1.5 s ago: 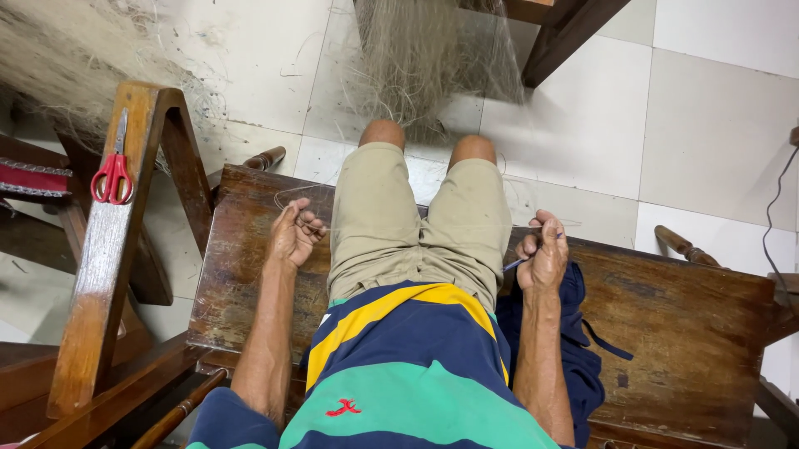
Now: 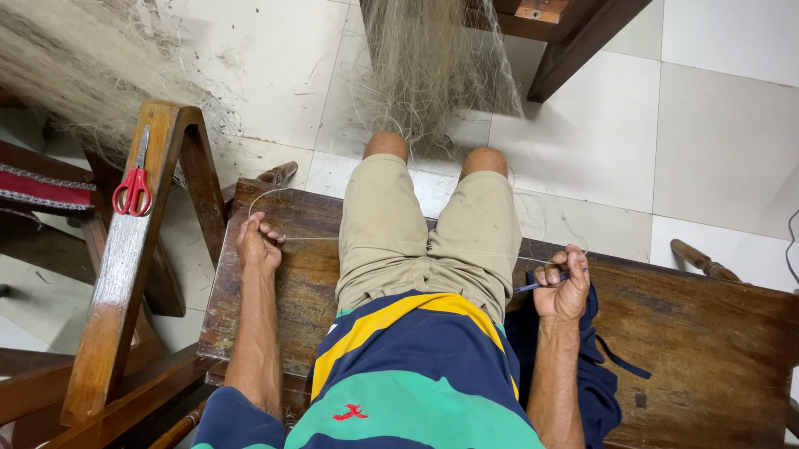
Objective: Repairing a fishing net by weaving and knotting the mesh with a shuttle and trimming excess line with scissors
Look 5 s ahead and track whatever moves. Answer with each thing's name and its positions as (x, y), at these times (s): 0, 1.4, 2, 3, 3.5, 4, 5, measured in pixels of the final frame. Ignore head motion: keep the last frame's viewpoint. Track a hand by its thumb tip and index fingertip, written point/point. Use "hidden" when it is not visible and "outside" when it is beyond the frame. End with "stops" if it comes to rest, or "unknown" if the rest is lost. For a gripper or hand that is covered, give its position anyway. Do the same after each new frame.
blue netting shuttle: (547, 282) hidden (457, 266) (442, 255) (531, 198) (616, 206) (561, 270)
pale nylon fishing net: (427, 69) (413, 58) (413, 50) (398, 56) (394, 58) (401, 58) (427, 66)
thin pale fishing line: (406, 246) (483, 253) (400, 244) (320, 258) (344, 211) (359, 212) (407, 233)
left hand: (254, 206)/(258, 203) (457, 271)/(470, 240) (360, 237)/(380, 222) (131, 251)/(168, 233) (103, 241)/(140, 220) (149, 209)/(186, 202) (258, 196)/(274, 199)
right hand: (573, 251)/(571, 244) (478, 254)/(482, 247) (473, 240)/(468, 236) (454, 210)/(451, 208) (553, 156)/(559, 159) (656, 169)/(662, 174) (584, 240)/(591, 239)

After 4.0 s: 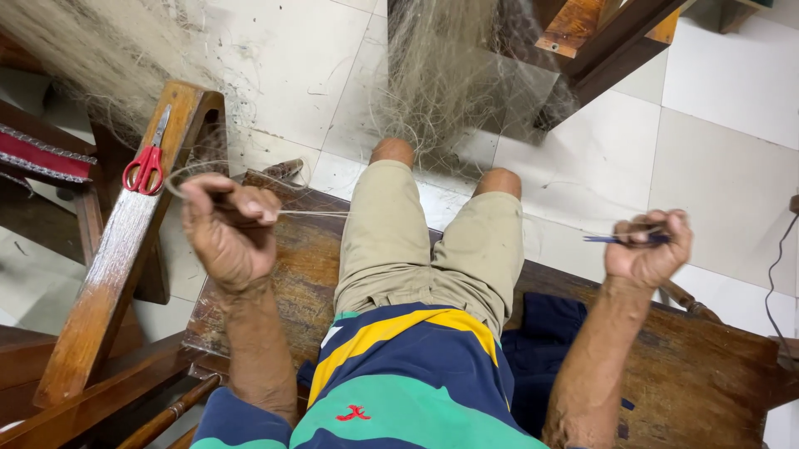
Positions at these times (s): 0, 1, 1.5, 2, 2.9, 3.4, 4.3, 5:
blue netting shuttle: (627, 238) (564, 295) (561, 295) (564, 305) (577, 314) (592, 312) (522, 305) (482, 291)
pale nylon fishing net: (449, 75) (457, 84) (455, 82) (455, 79) (461, 78) (461, 90) (447, 66) (435, 55)
thin pale fishing line: (387, 217) (418, 243) (422, 246) (436, 252) (557, 278) (559, 289) (476, 248) (407, 223)
left hand: (188, 191)/(224, 188) (272, 191)/(289, 195) (287, 191)/(300, 194) (319, 196)/(314, 194) (529, 257)/(546, 264) (522, 284)/(530, 291) (435, 192)/(440, 165) (311, 161)/(332, 166)
right hand: (668, 207)/(674, 213) (588, 268)/(595, 268) (586, 269)/(590, 269) (589, 278)/(592, 278) (612, 293)/(613, 286) (618, 286)/(618, 279) (549, 279)/(550, 271) (527, 260)/(508, 248)

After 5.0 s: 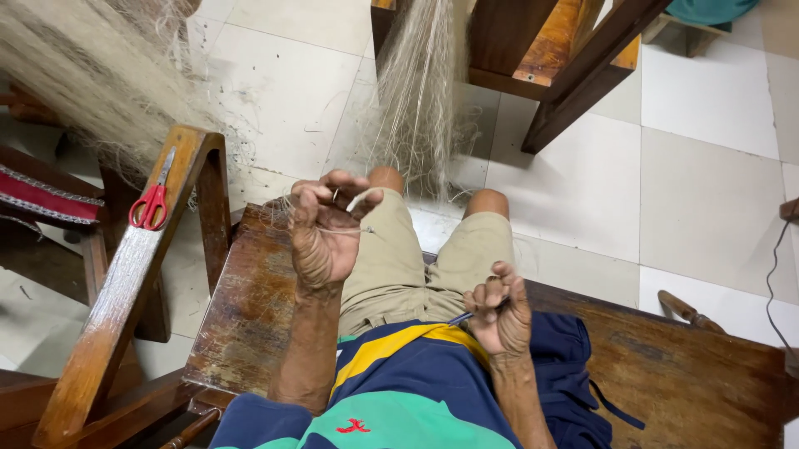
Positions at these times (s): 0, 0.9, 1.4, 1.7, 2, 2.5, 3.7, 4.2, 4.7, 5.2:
blue netting shuttle: (477, 311) (574, 246) (622, 257) (635, 268) (625, 264) (638, 272) (642, 271) (642, 289) (645, 287) (638, 294)
pale nylon fishing net: (416, 94) (414, 82) (432, 84) (437, 84) (440, 83) (444, 78) (448, 84) (447, 88) (441, 92) (441, 96)
thin pale fishing line: (399, 247) (400, 228) (430, 226) (447, 229) (440, 227) (461, 227) (438, 211) (444, 225) (447, 230) (452, 243)
left hand: (306, 193)/(326, 197) (225, 193)/(246, 196) (246, 178)/(265, 182) (256, 179)/(273, 184) (263, 171)/(274, 176) (346, 159)/(353, 160) (200, 142)/(208, 147) (241, 147)/(248, 153) (253, 155)/(259, 160) (273, 165)/(280, 171)
right hand: (518, 278)/(499, 267) (613, 218)/(611, 224) (671, 239)/(669, 244) (678, 246)/(685, 255) (673, 241)/(674, 233) (677, 236)/(671, 232) (682, 239)/(684, 251) (685, 255)/(680, 258) (682, 252)/(681, 256) (673, 262)/(674, 263)

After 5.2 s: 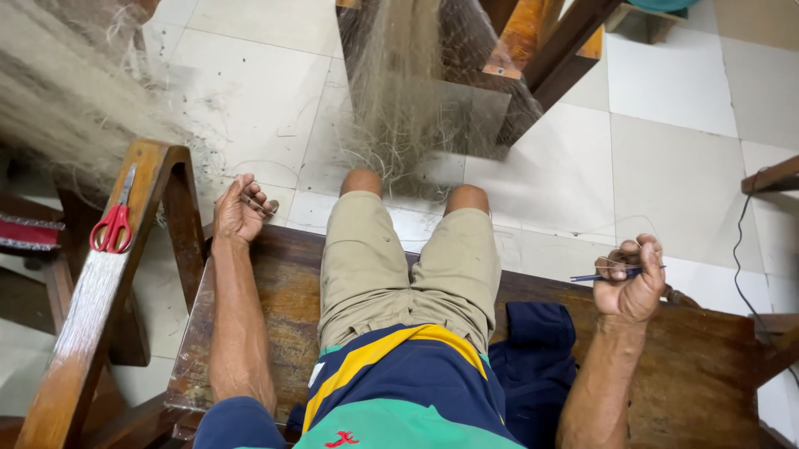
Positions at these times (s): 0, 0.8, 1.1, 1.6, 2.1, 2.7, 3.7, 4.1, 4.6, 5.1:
blue netting shuttle: (614, 273) (563, 286) (535, 291) (472, 295) (424, 326) (433, 276) (538, 184) (626, 223) (581, 252) (544, 256)
pale nylon fishing net: (409, 90) (417, 88) (411, 94) (403, 93) (397, 94) (397, 91) (394, 93) (407, 92) (413, 98) (406, 121)
thin pale fishing line: (431, 237) (523, 280) (511, 283) (445, 282) (378, 274) (327, 280) (350, 161) (407, 162) (368, 180) (354, 271)
left hand: (243, 170)/(251, 176) (367, 258)/(379, 246) (473, 298)/(493, 272) (450, 280)/(473, 258) (345, 274)/(361, 228) (202, 253)/(202, 196) (52, 151)/(57, 98) (180, 128)/(188, 102) (47, 120)/(58, 68) (218, 164)/(243, 166)
right hand: (644, 240)/(645, 241) (593, 256)/(590, 246) (558, 262)/(555, 252) (493, 267)/(490, 262) (437, 276)/(415, 285) (461, 231)/(447, 221) (561, 140)/(557, 151) (662, 180)/(658, 195) (613, 217)/(612, 224) (561, 217)/(559, 222)

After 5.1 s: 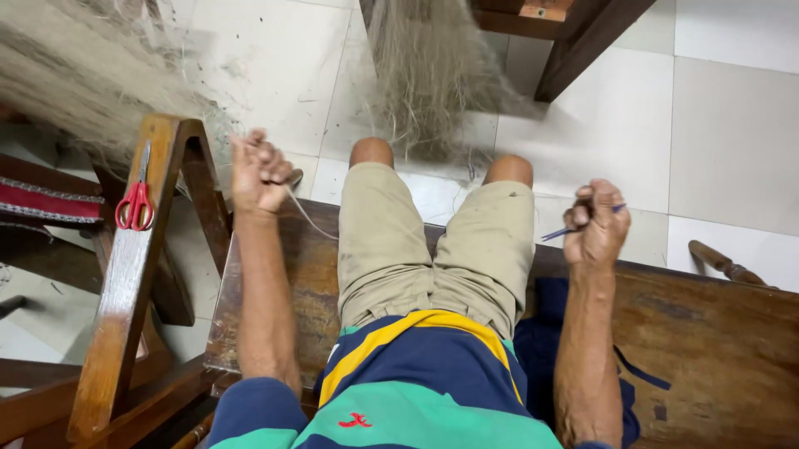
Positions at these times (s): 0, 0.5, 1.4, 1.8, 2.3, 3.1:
blue netting shuttle: (582, 223) (584, 237) (526, 276) (494, 272) (480, 271) (471, 261)
pale nylon fishing net: (427, 75) (433, 63) (426, 57) (419, 59) (425, 52) (416, 42)
thin pale fishing line: (375, 241) (394, 216) (405, 237) (487, 265) (430, 246) (369, 266)
left hand: (232, 131)/(258, 132) (195, 149)/(231, 153) (261, 182)/(270, 183) (463, 270)/(478, 274) (368, 207)/(387, 207) (276, 260)/(294, 261)
right hand: (605, 180)/(601, 185) (605, 199)/(598, 202) (543, 241)/(537, 245) (506, 235)/(501, 237) (484, 235)/(482, 234) (484, 225)/(480, 226)

